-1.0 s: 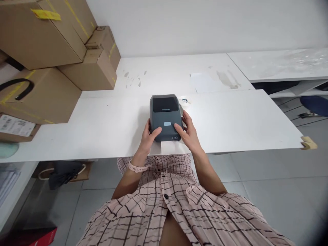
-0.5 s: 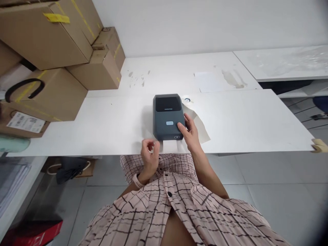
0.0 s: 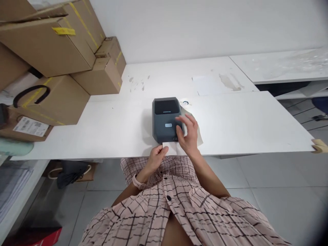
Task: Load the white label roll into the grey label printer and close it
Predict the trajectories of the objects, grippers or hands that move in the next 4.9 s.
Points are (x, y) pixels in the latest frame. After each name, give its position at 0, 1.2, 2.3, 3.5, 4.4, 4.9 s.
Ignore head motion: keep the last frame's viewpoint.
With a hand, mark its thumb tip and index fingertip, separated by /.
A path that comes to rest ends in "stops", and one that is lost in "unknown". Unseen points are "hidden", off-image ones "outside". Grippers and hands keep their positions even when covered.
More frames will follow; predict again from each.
grey label printer: (168, 120) (166, 105) stops
thin white label roll: hidden (166, 120) (178, 120) (199, 112) stops
thick white label roll: (186, 105) (186, 105) (186, 105) (186, 105) (168, 114) (166, 115)
right hand: (177, 126)/(178, 115) (179, 79)/(186, 59) (183, 125)/(170, 116) (195, 108)/(190, 95) (161, 123)/(158, 113) (162, 137)/(157, 125)

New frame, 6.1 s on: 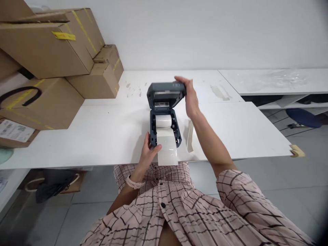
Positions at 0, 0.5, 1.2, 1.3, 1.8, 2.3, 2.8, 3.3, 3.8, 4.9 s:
grey label printer: (165, 114) (165, 125) (165, 125) (165, 124) (166, 125) (165, 125) (166, 125) (167, 123) (165, 111) (165, 113)
left hand: (160, 142)/(148, 130) (156, 130)/(154, 123) (154, 147)/(151, 145) (161, 152)/(160, 158) (165, 154)/(162, 162) (150, 141)/(149, 134) (151, 141)/(148, 130) (143, 133)/(148, 121) (155, 102)/(145, 87) (159, 102)/(147, 83)
right hand: (190, 80)/(173, 78) (174, 131)/(181, 119) (175, 132)/(179, 123) (175, 133)/(179, 123) (175, 133)/(181, 121) (164, 137)/(163, 122) (181, 139)/(181, 127) (191, 130)/(183, 117) (183, 82)/(183, 69) (164, 129)/(155, 114)

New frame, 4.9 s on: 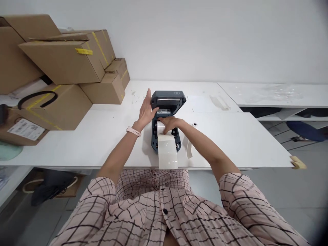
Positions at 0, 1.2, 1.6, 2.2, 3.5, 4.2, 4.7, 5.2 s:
thin white label roll: (194, 126) hidden hidden (198, 133) hidden (168, 132) (164, 132) (164, 131)
thick white label roll: (164, 127) (190, 116) (183, 121) stops
left hand: (162, 109)/(152, 92) (161, 127)/(153, 117) (162, 129)/(153, 117) (155, 130)/(150, 118) (155, 130)/(152, 119) (155, 130)/(154, 120) (155, 130)/(154, 119) (158, 128)/(154, 120)
right hand: (165, 135)/(157, 120) (190, 123)/(187, 111) (182, 127)/(180, 116) (202, 136)/(200, 129) unknown

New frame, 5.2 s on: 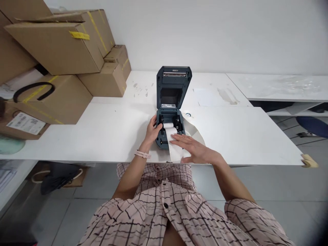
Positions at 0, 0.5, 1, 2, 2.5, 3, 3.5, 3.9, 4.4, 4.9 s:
grey label printer: (171, 109) (170, 109) (171, 109) (172, 125) (171, 126) (171, 126) (172, 125) (172, 125) (174, 121) (171, 109)
left hand: (162, 123)/(157, 114) (162, 123)/(158, 115) (163, 124)/(158, 115) (147, 126)/(148, 122) (167, 131)/(160, 121) (171, 154)/(168, 161) (172, 155)/(166, 161) (157, 140)/(153, 133) (162, 122)/(152, 106) (165, 125)/(156, 113)
right hand: (180, 159)/(169, 142) (178, 152)/(164, 143) (178, 153)/(164, 143) (191, 121)/(180, 111) (180, 134)/(187, 125) (181, 134)/(185, 124) (178, 137)/(183, 123) (171, 139)/(170, 130) (197, 121)/(195, 102) (177, 86)/(186, 68)

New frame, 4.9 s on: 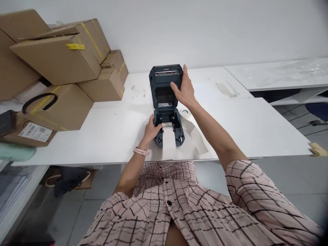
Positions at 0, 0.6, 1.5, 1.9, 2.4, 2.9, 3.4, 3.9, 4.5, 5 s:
thin white label roll: (167, 125) (167, 125) (180, 122) (247, 148) (195, 121) stops
thick white label roll: (185, 113) (185, 113) (185, 113) (185, 113) (185, 113) (186, 113) (167, 120) stops
left hand: (163, 125)/(153, 114) (161, 125)/(155, 114) (157, 126)/(155, 116) (157, 126)/(154, 116) (156, 125)/(154, 116) (156, 125)/(153, 115) (156, 126)/(155, 116) (156, 124)/(156, 116) (158, 125)/(156, 117) (165, 133)/(155, 121)
right hand: (170, 86)/(178, 67) (175, 94)/(171, 86) (185, 125)/(171, 118) (246, 148)/(241, 134) (195, 125)/(193, 118) (187, 120)/(183, 111) (166, 127)/(164, 114) (163, 130)/(158, 120) (163, 147)/(160, 134) (190, 84)/(187, 74)

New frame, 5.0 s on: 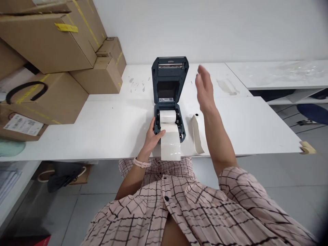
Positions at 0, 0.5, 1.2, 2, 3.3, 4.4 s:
grey label printer: (169, 103) (171, 116) (170, 119) (170, 120) (171, 119) hidden
left hand: (166, 128)/(155, 116) (149, 127)/(143, 119) (164, 126)/(156, 116) (175, 153)/(168, 160) (148, 131)/(153, 119) unknown
right hand: (196, 77)/(192, 66) (190, 112)/(179, 101) (181, 130)/(184, 118) (181, 129)/(184, 118) (195, 126)/(187, 115) (163, 121)/(157, 103)

